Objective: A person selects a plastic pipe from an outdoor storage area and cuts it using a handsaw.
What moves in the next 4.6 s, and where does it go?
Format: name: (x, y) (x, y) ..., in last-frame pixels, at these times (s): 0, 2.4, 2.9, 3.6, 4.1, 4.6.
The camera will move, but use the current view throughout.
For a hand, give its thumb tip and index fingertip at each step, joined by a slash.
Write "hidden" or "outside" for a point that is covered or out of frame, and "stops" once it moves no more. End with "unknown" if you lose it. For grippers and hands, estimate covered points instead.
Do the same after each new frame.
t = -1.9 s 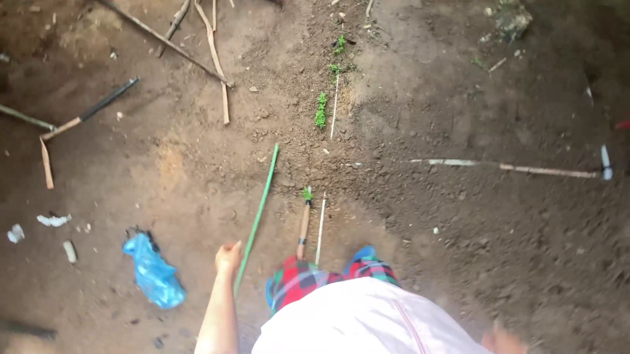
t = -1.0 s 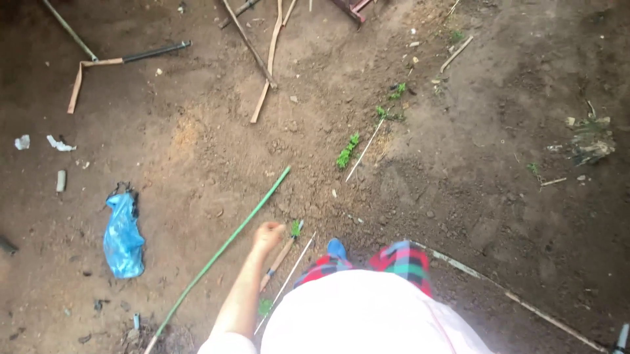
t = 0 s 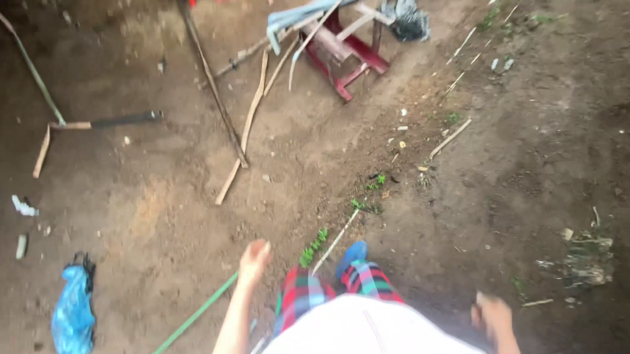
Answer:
long gray plastic pipe: (305, 12) outside outside outside outside outside
short gray plastic pipe: hidden (264, 8) outside (381, 11) (436, 18) (407, 104)
gray elbow fitting: hidden (266, 18) (271, 6) outside (435, 34) hidden
left hand: (267, 247)/(264, 244) (288, 21)/(285, 13) (297, 4)/(291, 1) outside outside outside

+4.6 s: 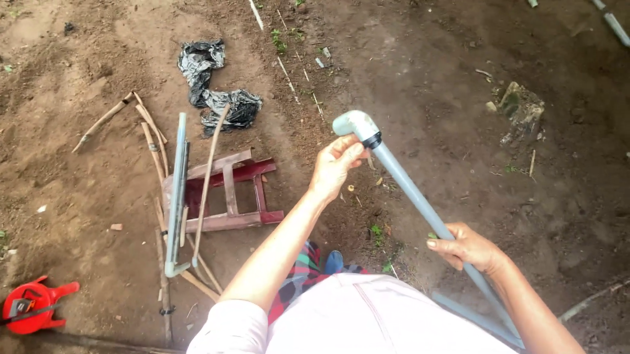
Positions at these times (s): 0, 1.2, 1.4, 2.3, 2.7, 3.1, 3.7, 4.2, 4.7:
long gray plastic pipe: (441, 231) (458, 172) (484, 144) (563, 52) outside outside outside outside outside
pale green elbow fitting: (356, 124) (377, 77) (392, 77) (474, 2) outside outside outside outside outside
short gray plastic pipe: (471, 317) (571, 195) (596, 147) outside outside outside outside outside outside
gray elbow fitting: hidden (543, 234) (583, 182) outside outside outside outside hidden hidden
black rubber strip: (372, 141) (379, 84) (401, 73) outside outside outside outside outside outside
left hand: (360, 146)/(359, 137) (380, 64)/(378, 69) (408, 48)/(404, 47) outside outside outside outside outside outside
right hand: (425, 244)/(442, 254) (434, 159)/(439, 155) (465, 136)/(467, 130) (544, 53)/(548, 52) outside outside outside outside outside

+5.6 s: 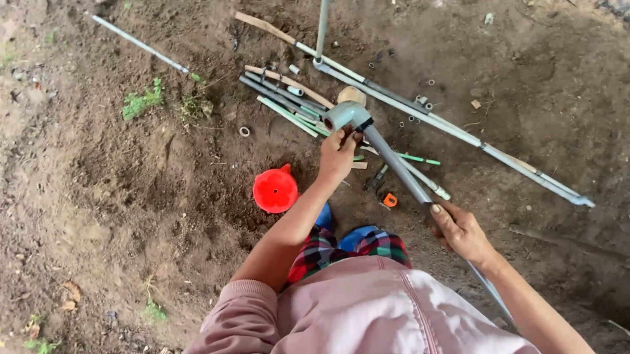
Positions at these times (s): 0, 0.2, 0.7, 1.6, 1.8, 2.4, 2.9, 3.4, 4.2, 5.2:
long gray plastic pipe: (443, 224) (467, 237) (463, 208) (525, 185) (494, 191) (506, 211) (510, 261) (564, 255) (539, 221) (538, 206)
pale green elbow fitting: (345, 115) (365, 109) (370, 110) (505, 36) (414, 85) (357, 138) (298, 125) (253, 68) stops
short gray plastic pipe: hidden hidden (496, 302) (484, 303) (522, 327) (607, 292) (564, 299) (532, 304) (402, 124) (389, 89)
gray elbow fitting: hidden hidden (558, 315) (536, 320) hidden hidden hidden hidden (401, 186) (374, 167)
black rubber strip: (363, 127) (382, 124) (385, 130) (366, 48) (360, 25) hidden hidden hidden hidden hidden
left hand: (357, 137)/(360, 135) (374, 136)/(376, 138) (385, 142)/(382, 146) (312, 129)/(314, 115) (355, 108)/(356, 78) (355, 149)/(354, 141) (305, 119)/(287, 125) (299, 160)/(291, 160) (403, 135)/(401, 138) (396, 91)/(396, 107)
right hand: (435, 206)/(430, 221) (451, 205)/(444, 224) (441, 199)/(450, 192) (513, 176)/(512, 184) (488, 193)/(487, 192) (469, 205)/(480, 201) (495, 264)/(512, 256) (546, 246)/(566, 260) (620, 215)/(588, 223) (554, 196)/(539, 198)

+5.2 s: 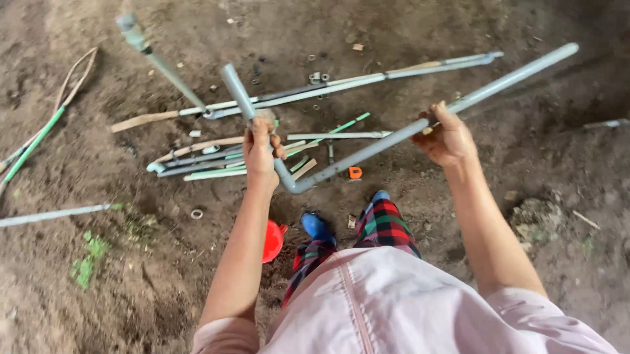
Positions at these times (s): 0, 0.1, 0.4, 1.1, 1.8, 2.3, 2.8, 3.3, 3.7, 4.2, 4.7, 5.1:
long gray plastic pipe: (438, 116) (435, 111) (433, 101) (409, 96) (415, 89) (404, 93) (394, 77) (409, 95) (426, 129) (399, 100) (373, 96) (369, 88)
short gray plastic pipe: (253, 120) (251, 127) (239, 158) (268, 161) (279, 139) (250, 154) (235, 141) (208, 158) (223, 179) (213, 153) stops
gray elbow fitting: (294, 187) (292, 189) (293, 207) (333, 205) (329, 203) (321, 196) (301, 186) (329, 161) (357, 198) (305, 177) (300, 188) (303, 191)
left hand: (257, 119)/(271, 128) (257, 125)/(266, 129) (258, 160)/(265, 166) (282, 155)/(295, 166) (318, 154)/(314, 161) (260, 149)/(282, 158) (253, 133)/(270, 150) (228, 156)/(233, 165) (238, 175)/(220, 189) (319, 172)/(312, 165) (304, 165)/(311, 182) (313, 170)/(306, 172)
right hand: (441, 101)/(434, 109) (435, 96)/(427, 107) (423, 99)/(419, 99) (392, 98)/(384, 112) (384, 97)/(385, 119) (388, 79)/(383, 103) (367, 73)/(367, 96) (391, 79)/(397, 101) (405, 120)/(411, 135) (376, 100)/(376, 117) (340, 94)/(347, 116) (335, 95)/(342, 106)

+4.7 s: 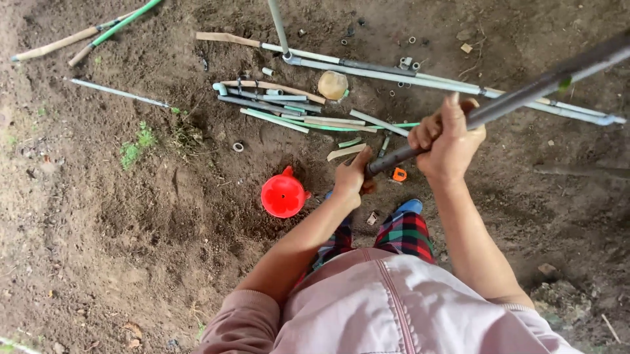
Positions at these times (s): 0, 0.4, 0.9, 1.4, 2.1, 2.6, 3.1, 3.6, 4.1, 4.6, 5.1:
long gray plastic pipe: (492, 110) (490, 98) (505, 100) (528, 154) (347, 122) (310, 122) (307, 130) (294, 125) (293, 125) (311, 121) (309, 123)
gray elbow fitting: (366, 171) (367, 175) (366, 184) (298, 128) (271, 77) (261, 57) stops
left hand: (370, 148)/(369, 166) (377, 156)/(367, 155) (389, 186)/(382, 169) (299, 114)/(279, 124) (354, 136)/(350, 132) (323, 129)/(314, 127) (297, 127)/(291, 120) (293, 128)/(285, 129) (290, 127)/(284, 128) (296, 132)/(287, 115) (293, 134)/(291, 126)
right hand: (456, 93)/(449, 119) (448, 91)/(449, 107) (492, 78)/(480, 105) (492, 141)/(495, 159) (390, 185)/(407, 180) (404, 181)/(410, 162) (438, 163)/(439, 152) (440, 141)/(444, 148) (438, 141)/(442, 143) (445, 150)/(449, 142) (449, 145)/(445, 151)

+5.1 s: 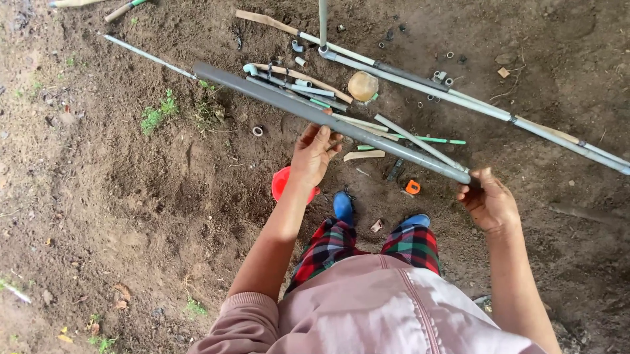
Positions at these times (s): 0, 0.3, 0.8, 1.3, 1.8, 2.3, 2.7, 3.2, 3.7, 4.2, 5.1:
long gray plastic pipe: (333, 122) (339, 117) (384, 151) (364, 130) (320, 113) stops
left hand: (329, 131)/(328, 124) (335, 134)/(335, 136) (293, 185)/(286, 188) (258, 228)/(253, 231) (263, 234)/(261, 235) (273, 216)/(271, 215) (262, 233)/(260, 233) (245, 226)/(241, 228) (189, 159)/(187, 162) (217, 99)/(215, 100) (275, 61)/(272, 59)
right hand: (481, 170)/(474, 175) (482, 172)/(485, 178) (474, 180)/(478, 185) (444, 143)/(439, 150) (454, 219)/(458, 221) (476, 236)/(478, 236) (479, 222)/(481, 225) (483, 208)/(483, 215) (430, 181)/(431, 186) (321, 139)/(328, 141) (343, 147)/(348, 145)

